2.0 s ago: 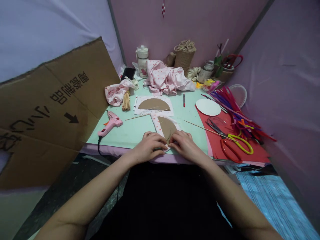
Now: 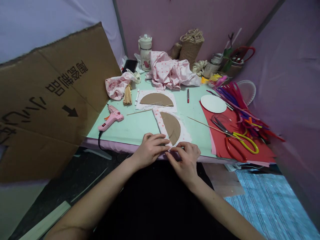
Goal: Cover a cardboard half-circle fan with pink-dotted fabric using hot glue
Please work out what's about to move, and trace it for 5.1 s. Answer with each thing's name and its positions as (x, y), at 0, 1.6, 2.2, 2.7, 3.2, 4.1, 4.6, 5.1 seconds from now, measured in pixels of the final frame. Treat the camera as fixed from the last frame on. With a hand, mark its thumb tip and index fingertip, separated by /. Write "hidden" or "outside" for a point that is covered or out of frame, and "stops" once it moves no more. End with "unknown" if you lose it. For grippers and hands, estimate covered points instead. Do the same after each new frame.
red and yellow handled scissors: (231, 136) (230, 135) (239, 137) (234, 136) (257, 156) (228, 126) stops
left hand: (163, 149)/(171, 149) (164, 145)/(170, 143) (166, 143)/(171, 141) (168, 146)/(173, 140) (171, 141)/(174, 138) (175, 136)/(178, 136) (176, 138)/(179, 138) (176, 140)/(176, 143)
right hand: (168, 151)/(171, 151) (232, 145)/(245, 139) (244, 146)/(251, 149) (238, 145)/(246, 150) (256, 168)/(259, 162) (228, 130)/(231, 125) (211, 129)/(210, 128) (232, 134)/(233, 131)

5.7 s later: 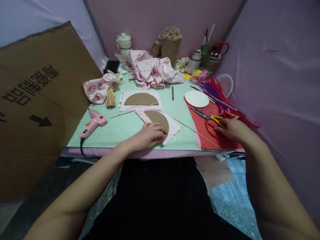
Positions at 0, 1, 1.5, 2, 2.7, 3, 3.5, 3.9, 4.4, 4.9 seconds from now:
red and yellow handled scissors: (210, 119) (191, 155) (190, 154) (189, 155) (189, 157) (189, 157) (190, 158) (218, 139) (216, 124) (216, 124)
left hand: (161, 139)/(163, 142) (160, 139)/(162, 143) (161, 139)/(162, 143) (162, 139)/(163, 143) (163, 139)/(163, 143) (163, 139)/(163, 144) (163, 140)/(163, 143) (166, 141)/(164, 142) (165, 138)/(164, 140) (159, 134)/(161, 134)
right hand: (215, 127)/(219, 126) (196, 162)/(198, 153) (196, 161)/(197, 152) (195, 161)/(196, 155) (194, 162)/(196, 156) (193, 163)/(196, 158) (193, 164)/(196, 159) (217, 145)/(221, 146) (216, 128)/(221, 127) (175, 140)/(175, 140)

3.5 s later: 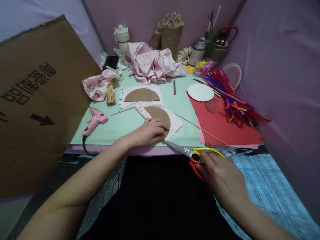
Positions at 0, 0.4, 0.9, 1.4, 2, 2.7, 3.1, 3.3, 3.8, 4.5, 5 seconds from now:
red and yellow handled scissors: (193, 155) (223, 135) (221, 119) stops
left hand: (164, 136)/(164, 140) (167, 137)/(165, 139) (166, 135)/(165, 137) (159, 131)/(161, 131) (161, 137)/(165, 136) (165, 135)/(171, 132) (166, 136)/(171, 130) (166, 136)/(169, 130) (166, 137)/(171, 131) (173, 131)/(173, 128) (178, 129)/(177, 129)
right hand: (196, 161)/(199, 156) (222, 141)/(226, 143) (221, 123)/(226, 121) (176, 136)/(177, 136) (168, 134)/(171, 139) (175, 129)/(178, 133) (176, 129)/(179, 133) (176, 129)/(179, 133) (177, 128)/(179, 133) (177, 127)/(178, 131) (184, 126)/(185, 129)

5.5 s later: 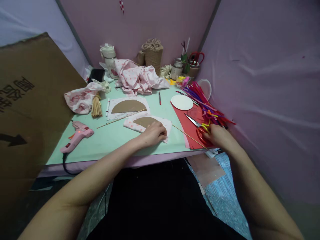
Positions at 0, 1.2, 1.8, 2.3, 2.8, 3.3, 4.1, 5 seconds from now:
cardboard half-circle on pink-dotted fabric: (148, 124) (147, 132) stops
red and yellow handled scissors: (202, 127) (188, 162) (187, 159) (182, 157) (181, 155) (181, 155) (182, 153) (197, 133)
left hand: (165, 136)/(165, 138) (163, 138)/(159, 134) (171, 133)/(169, 135) (170, 132)/(170, 134) (165, 131)/(168, 132) (167, 139)/(170, 137) stops
right hand: (205, 133)/(208, 133) (183, 172)/(186, 169) (182, 170)/(187, 167) (178, 166)/(186, 160) (177, 163)/(184, 157) (177, 162)/(184, 158) (177, 163)/(187, 158) (194, 139)/(202, 140)

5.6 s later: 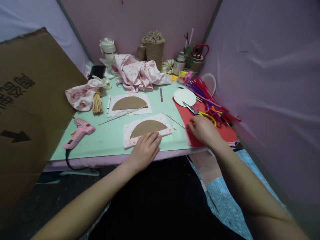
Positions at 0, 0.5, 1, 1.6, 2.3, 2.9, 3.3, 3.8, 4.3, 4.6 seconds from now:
long bamboo skewer: (188, 129) (206, 112) (196, 117) (190, 131) (189, 133) (188, 138) (188, 138) (184, 139) stops
left hand: (158, 146)/(163, 138) (163, 137)/(161, 130) (165, 134)/(167, 135) (163, 137)/(167, 132) (162, 137)/(162, 131) (157, 140)/(159, 141) (157, 141)/(160, 142) (156, 141)/(158, 140) (158, 141)/(163, 138) (159, 142)/(163, 138)
right hand: (192, 122)/(192, 123) (202, 113)/(203, 102) (199, 121)/(198, 120) (195, 129)/(189, 129) (194, 133)/(189, 132) (194, 138)/(186, 136) (192, 138)/(184, 136) (189, 139)/(178, 139) stops

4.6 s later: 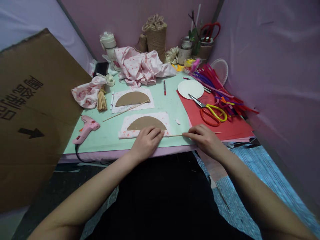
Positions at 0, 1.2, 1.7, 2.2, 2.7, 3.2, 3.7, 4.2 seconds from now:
left hand: (160, 137)/(166, 133) (163, 134)/(164, 135) (162, 130)/(163, 130) (162, 130)/(161, 132) (157, 141)/(162, 134) (158, 134)/(159, 135) (156, 136)/(158, 137) (156, 137)/(159, 137)
right hand: (194, 135)/(181, 135) (192, 135)/(180, 134) (188, 132)/(179, 131) (187, 132)/(178, 131) stops

